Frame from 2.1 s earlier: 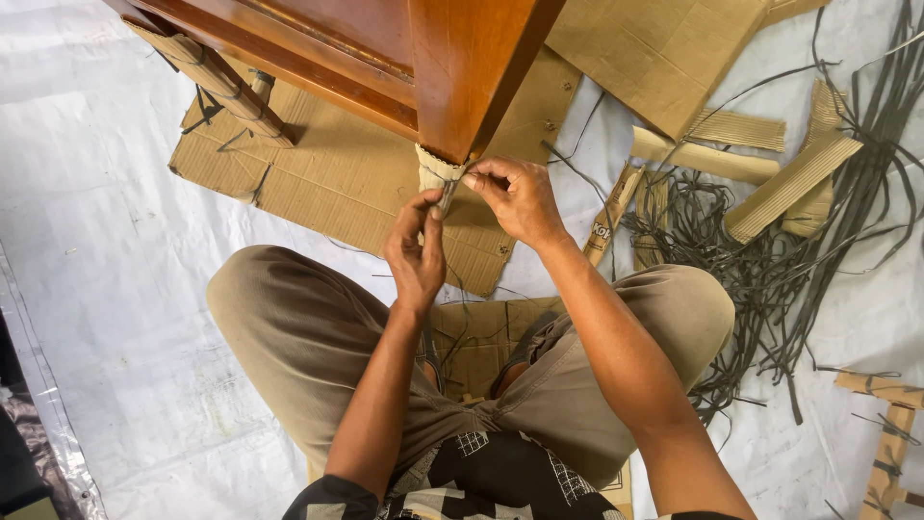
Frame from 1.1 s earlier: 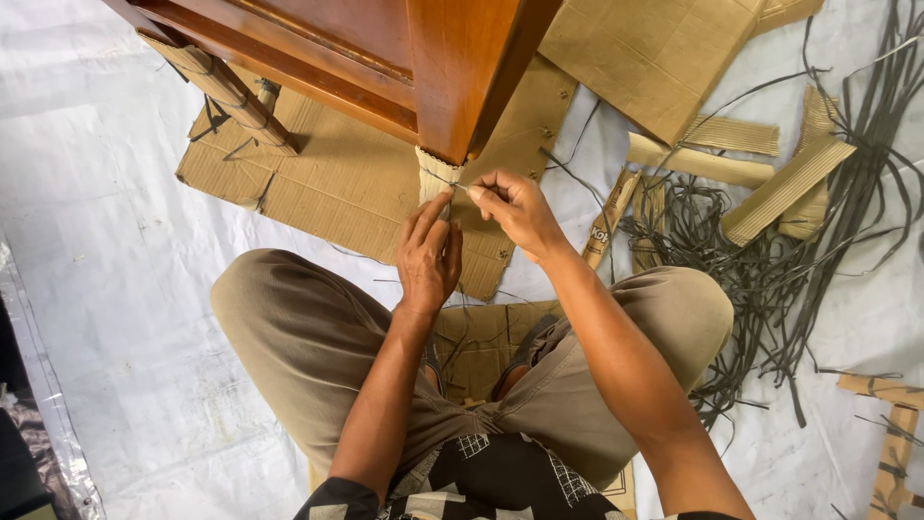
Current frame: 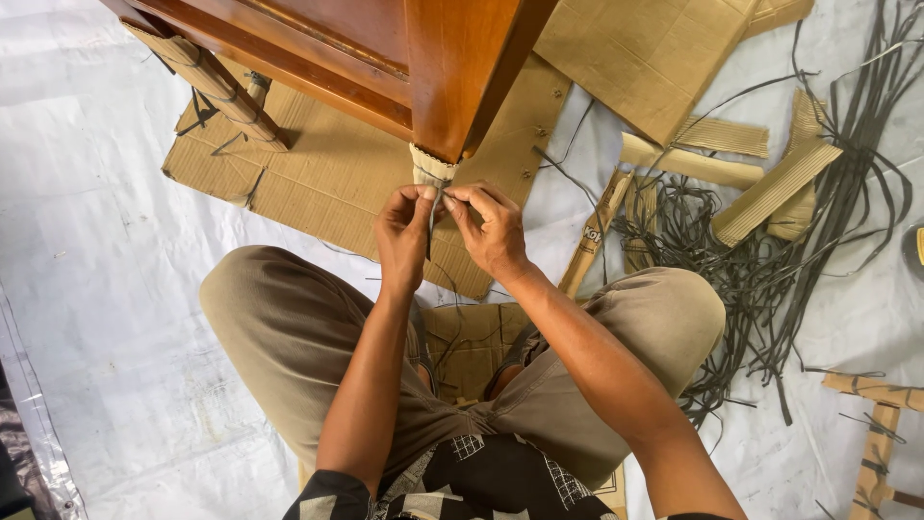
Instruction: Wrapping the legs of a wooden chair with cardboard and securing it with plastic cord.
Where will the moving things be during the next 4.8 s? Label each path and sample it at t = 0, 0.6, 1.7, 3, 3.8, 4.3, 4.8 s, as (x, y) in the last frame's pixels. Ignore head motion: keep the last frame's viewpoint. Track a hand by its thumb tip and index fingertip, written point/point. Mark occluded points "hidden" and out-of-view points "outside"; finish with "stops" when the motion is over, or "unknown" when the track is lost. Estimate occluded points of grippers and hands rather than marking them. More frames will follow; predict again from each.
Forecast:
left hand: (436, 188)/(437, 198) (435, 189)/(438, 195) (438, 196)/(429, 188) (432, 189)/(432, 194) (446, 184)/(450, 186) (447, 192)/(433, 189) (456, 198)/(444, 209)
right hand: (449, 197)/(444, 195) (452, 198)/(449, 192) (443, 210)/(438, 193) (443, 208)/(439, 199) (449, 205)/(451, 204) (458, 234)/(455, 227) (509, 276)/(504, 274)

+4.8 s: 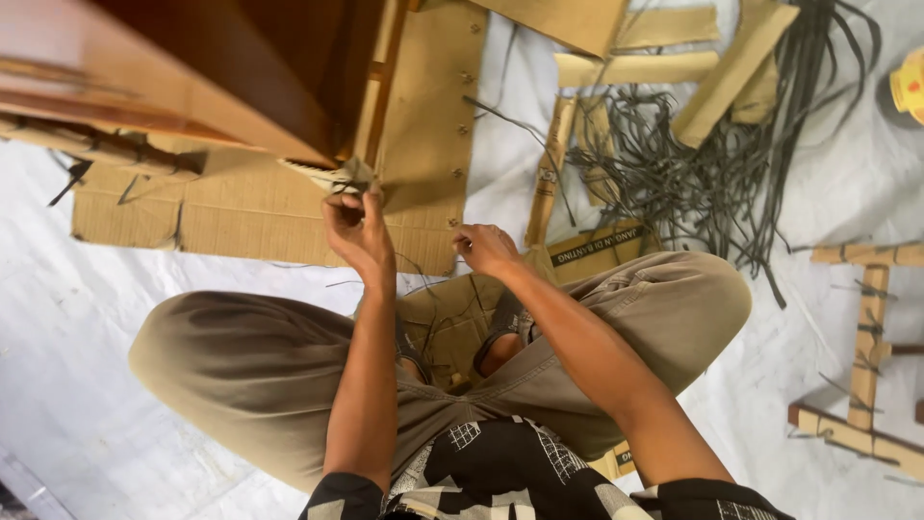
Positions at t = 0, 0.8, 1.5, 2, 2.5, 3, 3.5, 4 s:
dark plastic cord: (351, 185) (330, 177) stops
dark plastic cord: (520, 124) (538, 138) (519, 138) (429, 255) (417, 207) (348, 188) (306, 189) (334, 205)
left hand: (368, 185)/(359, 201) (480, 263)/(477, 259) (455, 253)/(455, 251) (426, 230)/(434, 227) (428, 233)/(427, 238) (283, 185)/(271, 145) (300, 197)/(303, 190) (327, 203)/(334, 205)
right hand: (459, 245)/(455, 244) (549, 203)/(543, 198) (540, 202)/(536, 198) (440, 270)/(443, 274) (415, 184)/(411, 179) (365, 159)/(359, 156) (370, 169)/(370, 168) (378, 205)/(373, 196)

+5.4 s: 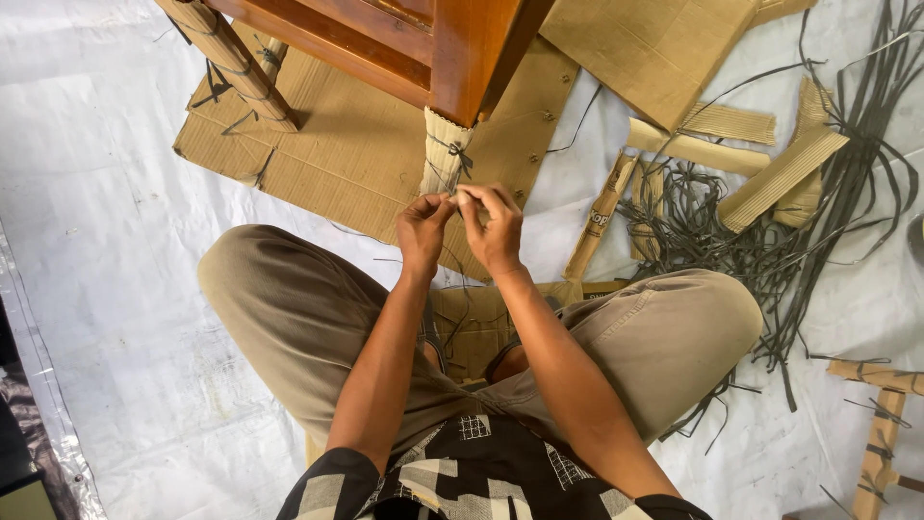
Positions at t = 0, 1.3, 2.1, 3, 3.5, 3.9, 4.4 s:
left hand: (457, 198)/(453, 197) (429, 175)/(446, 174) (447, 198)/(447, 174) (438, 195)/(434, 200) (419, 185)/(419, 189) (431, 199)/(436, 193) (449, 195)/(449, 192)
right hand: (460, 193)/(457, 190) (457, 188)/(454, 185) (460, 189)/(454, 185) (468, 179)/(471, 176) (480, 173)/(484, 174) (464, 190)/(461, 181) (457, 183)/(449, 176)

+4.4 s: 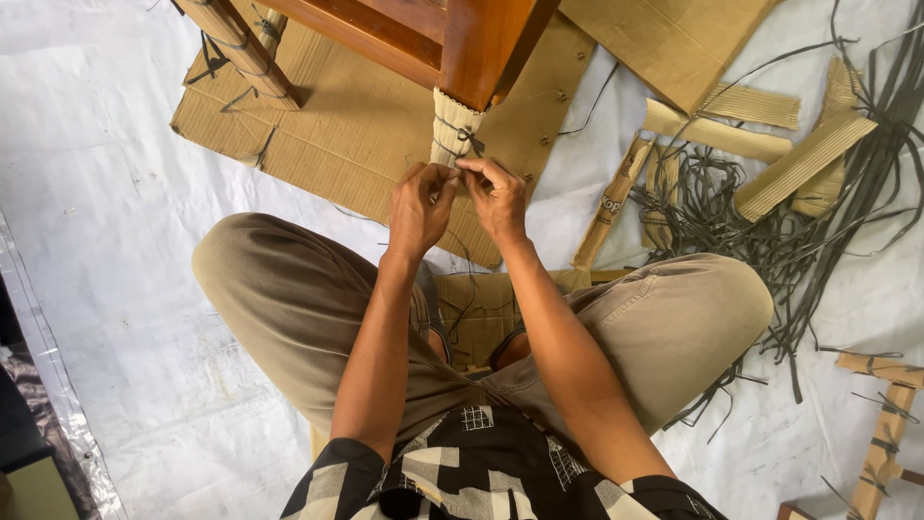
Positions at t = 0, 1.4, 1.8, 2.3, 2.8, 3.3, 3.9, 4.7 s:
left hand: (454, 183)/(455, 179) (452, 159)/(453, 166) (455, 170)/(454, 170) (453, 174)/(451, 173) (451, 162)/(450, 160) (450, 147)/(451, 149) (443, 161)/(447, 148) (526, 255)/(528, 253)
right hand: (463, 170)/(455, 162) (458, 174)/(453, 179) (458, 171)/(459, 170) (462, 174)/(457, 166) (453, 174)/(453, 168) (456, 175)/(458, 176) (456, 201)/(458, 196) (533, 234)/(536, 230)

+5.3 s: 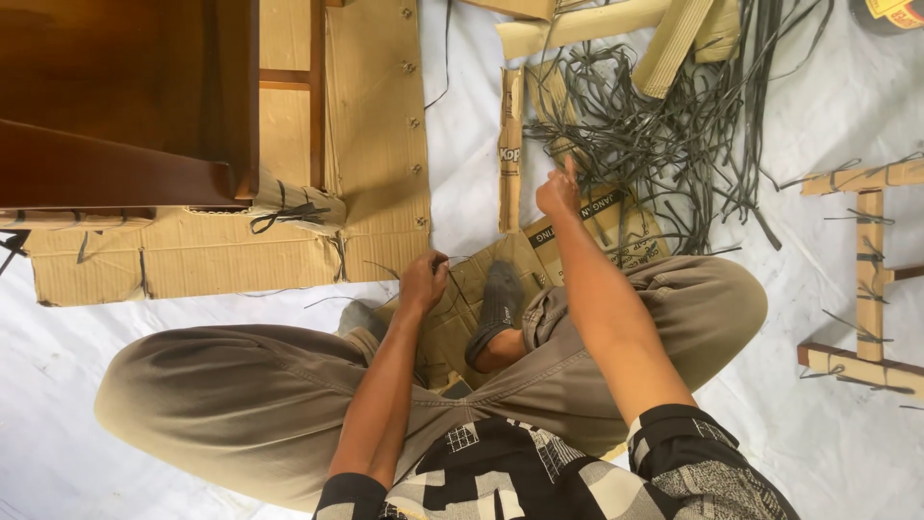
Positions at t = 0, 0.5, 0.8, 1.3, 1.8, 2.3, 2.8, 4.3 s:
dark plastic cord: (566, 162) (461, 161) (405, 222) (355, 206) (328, 202) (304, 223) (324, 227) (326, 225)
left hand: (444, 266)/(446, 261) (425, 239)/(424, 234) (384, 224)/(387, 222) (306, 228)/(309, 229) (277, 204)/(288, 180) (287, 224)/(289, 221) (312, 230)/(313, 230) (347, 237)/(341, 227)
right hand: (550, 185)/(547, 181) (463, 201)/(452, 186) (391, 248)/(393, 249) (404, 202)/(403, 197) (337, 186)/(329, 180) (351, 189)/(345, 183) (342, 227)/(338, 220) (328, 229)/(331, 227)

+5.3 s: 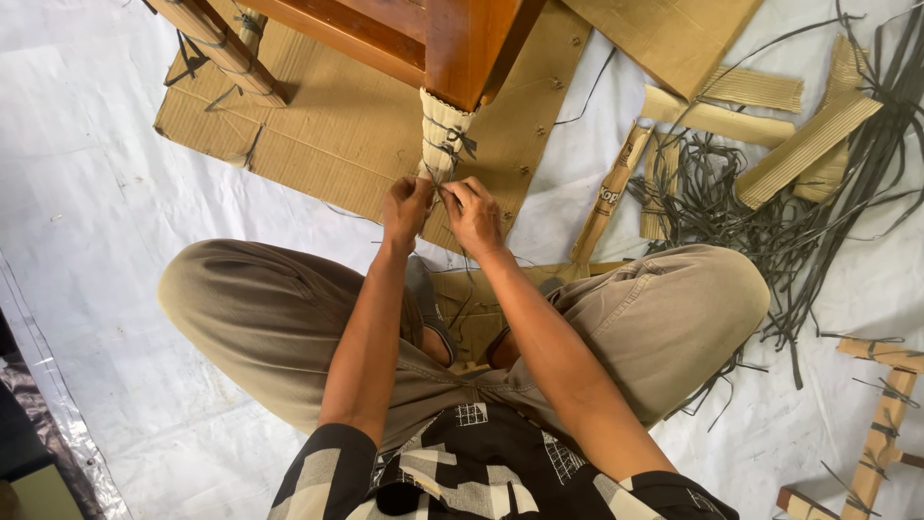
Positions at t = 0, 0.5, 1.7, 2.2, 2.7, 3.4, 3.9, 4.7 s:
left hand: (427, 178)/(431, 188) (411, 169)/(430, 179) (426, 186)/(424, 189) (413, 173)/(411, 180) (431, 191)/(434, 182) (451, 199)/(449, 190) (443, 200)/(441, 189) (444, 172)/(445, 180)
right hand: (446, 191)/(441, 189) (446, 189)/(446, 182) (466, 176)/(469, 173) (478, 169)/(482, 171) (475, 181)/(479, 181) (451, 184)/(454, 180) stops

